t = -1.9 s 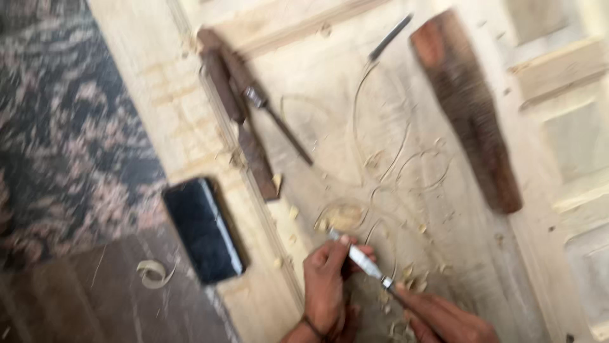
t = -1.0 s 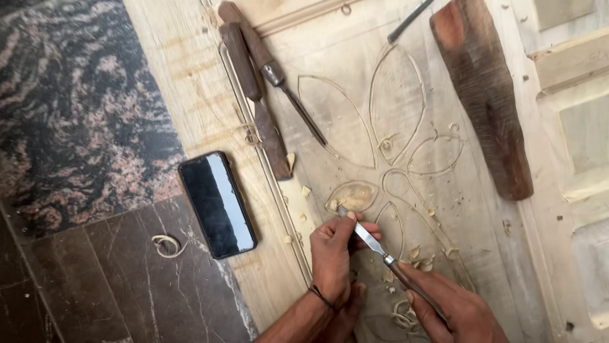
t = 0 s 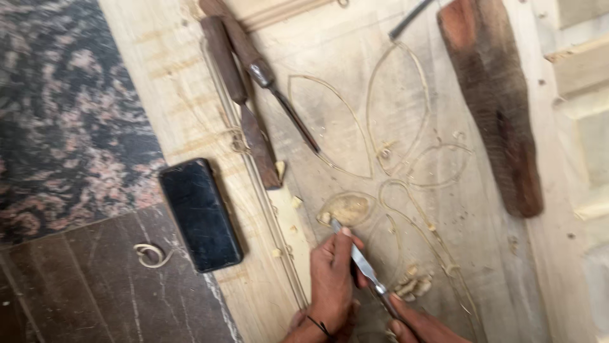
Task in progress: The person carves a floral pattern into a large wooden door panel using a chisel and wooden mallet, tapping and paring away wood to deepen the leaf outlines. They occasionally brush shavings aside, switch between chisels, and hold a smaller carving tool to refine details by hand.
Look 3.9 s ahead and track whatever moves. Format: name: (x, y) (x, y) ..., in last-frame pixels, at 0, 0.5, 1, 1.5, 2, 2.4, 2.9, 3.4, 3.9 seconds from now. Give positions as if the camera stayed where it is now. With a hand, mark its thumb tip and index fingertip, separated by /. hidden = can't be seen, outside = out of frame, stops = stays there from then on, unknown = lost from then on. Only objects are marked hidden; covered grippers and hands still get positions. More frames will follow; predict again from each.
flat steel chisel with wooden handle: (381, 290) (379, 286) (379, 289) (376, 287) (373, 286) (368, 286) (361, 288) stops
left hand: (345, 228)/(362, 248) (345, 226)/(363, 246) (341, 230)/(360, 250) (340, 229)/(358, 248) (340, 228)/(356, 247) (335, 227)/(355, 240) stops
right hand: (397, 316)/(397, 290) (392, 310)/(393, 282) (395, 321)/(399, 297) (390, 317)/(394, 290) (390, 319)/(391, 295) (384, 315)/(387, 287) outside/(409, 320) outside/(398, 330) outside/(392, 338)

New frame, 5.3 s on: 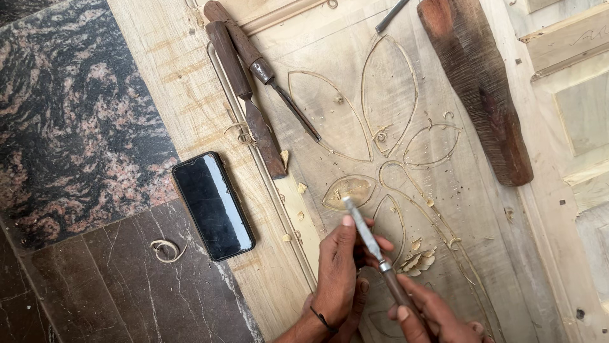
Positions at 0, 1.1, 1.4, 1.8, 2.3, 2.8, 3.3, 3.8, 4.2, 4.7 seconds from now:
flat steel chisel with wooden handle: (385, 267) (380, 267) (377, 264) (380, 267) (375, 260) (375, 256) (379, 250) (428, 205) (425, 174) (337, 129)
left hand: (345, 218)/(372, 223) (350, 216)/(366, 228) (350, 214)/(366, 224) (350, 216)/(367, 228) (348, 211)/(365, 220) (347, 209)/(363, 218) (343, 204)/(361, 215) (375, 243)/(378, 222) (356, 219)/(346, 191) (347, 168)/(344, 164)
right hand: (402, 310)/(405, 278) (397, 306)/(395, 272) (392, 302)/(393, 271) (394, 300)/(394, 266) (390, 295)/(388, 263) (388, 291)/(389, 260) (404, 282)/(399, 256) (446, 264)/(449, 233) (486, 170)/(511, 142) (365, 276)/(353, 285)

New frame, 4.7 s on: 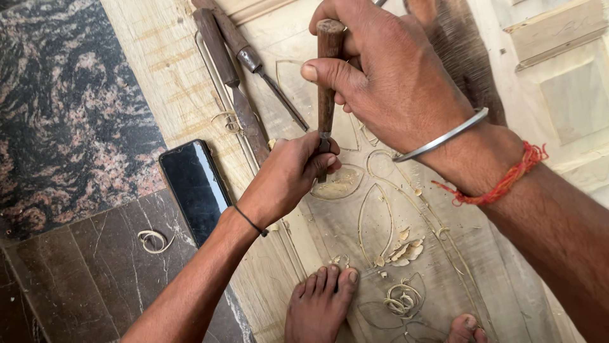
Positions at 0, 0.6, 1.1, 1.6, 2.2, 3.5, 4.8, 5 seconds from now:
flat steel chisel with wooden handle: (325, 119) (326, 115) (335, 121) (339, 123) (335, 127) (324, 127) (303, 122) (307, 127)
left hand: (334, 156)/(332, 153) (335, 158)/(329, 161) (342, 160)/(333, 165) (343, 162)/(333, 166) (341, 167)/(333, 166) (334, 166)/(329, 170) (324, 159)/(325, 163) (325, 164)/(319, 170)
right hand: (354, 268)/(343, 277) (352, 285)/(339, 287) (356, 289)/(340, 289) (356, 294)/(344, 295) (354, 303)/(344, 297) (355, 295)/(345, 289) (359, 296)/(349, 290) (358, 299)/(349, 291)

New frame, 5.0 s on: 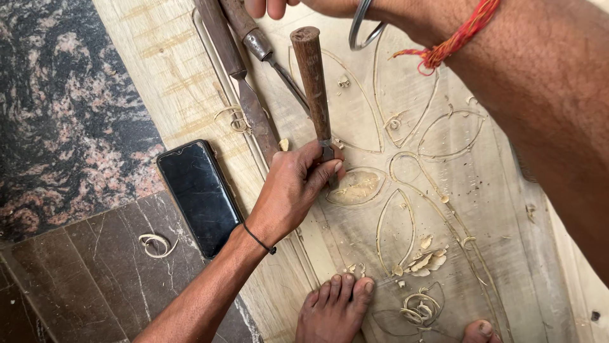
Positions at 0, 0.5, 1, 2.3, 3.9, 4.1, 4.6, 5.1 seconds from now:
flat steel chisel with wooden handle: (321, 119) (319, 124) (298, 125) (304, 123) (403, 176) (474, 198) (418, 271) (386, 273)
left hand: (340, 162)/(333, 167) (341, 169)/(331, 175) (327, 165)/(330, 170) (332, 162)/(336, 161) (359, 182)/(362, 169) (340, 190)/(342, 156) (371, 264)/(370, 245) (357, 216)/(375, 227)
right hand: (365, 291)/(356, 283) (362, 288)/(353, 287) (365, 284)/(355, 287) (367, 287)/(355, 281) (449, 202)/(450, 196) (513, 235)/(515, 222) (436, 319)/(434, 279) (407, 312)/(407, 280)

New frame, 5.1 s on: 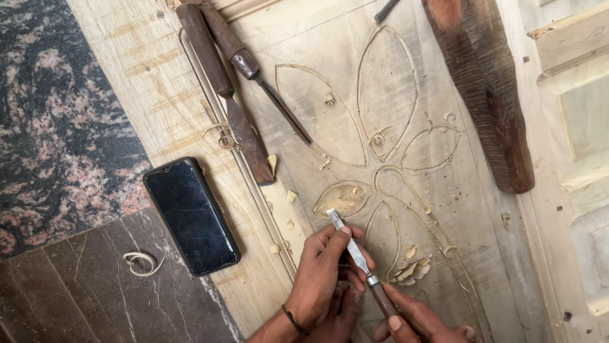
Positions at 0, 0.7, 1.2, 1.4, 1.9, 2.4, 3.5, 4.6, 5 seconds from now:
flat steel chisel with wooden handle: (373, 281) (375, 274) (372, 272) (372, 270) (374, 266) (368, 272) (366, 270) (365, 269) (406, 249)
left hand: (344, 227)/(361, 238) (343, 219)/(362, 227) (341, 217)/(358, 227) (340, 214)/(359, 225) (341, 213)/(358, 223) (338, 218)/(355, 229) (336, 217)/(354, 229) (333, 217)/(352, 228) (327, 219)/(346, 221)
right hand: (393, 319)/(393, 287) (416, 321)/(412, 296) (426, 328)/(431, 298) (432, 318)/(432, 286) (426, 320)/(425, 282) (418, 322)/(417, 297) (421, 309)/(420, 292) (410, 293)/(405, 275) (411, 280)/(403, 266)

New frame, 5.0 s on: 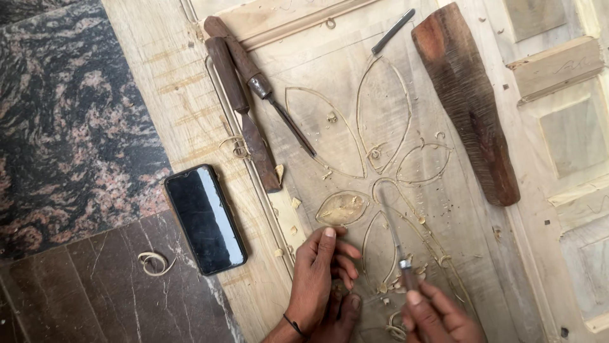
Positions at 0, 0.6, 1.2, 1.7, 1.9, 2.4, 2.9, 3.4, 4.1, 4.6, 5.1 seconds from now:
flat steel chisel with wooden handle: (405, 265) (387, 235) (311, 157) (313, 159) (318, 159) (317, 167) (306, 161) (308, 164) (292, 170) (353, 162) (457, 154)
left hand: (328, 230)/(346, 233) (336, 224)/(329, 195) (328, 192)/(327, 188) (329, 194)/(325, 192) (331, 193)/(327, 192) (332, 203)/(330, 200) (321, 195)/(322, 192) (322, 198)/(321, 197) (326, 208)/(327, 208) (337, 197)/(340, 192) (379, 281)/(387, 246)
right hand: (410, 295)/(403, 282) (422, 276)/(422, 259) (355, 296)/(344, 299) (355, 297)/(343, 303) (357, 295)/(343, 301) (355, 296)/(342, 299) (357, 299)/(344, 305) (356, 297)/(342, 302) (296, 46)/(294, 59) (348, 120)/(343, 84) (509, 79)/(508, 41)

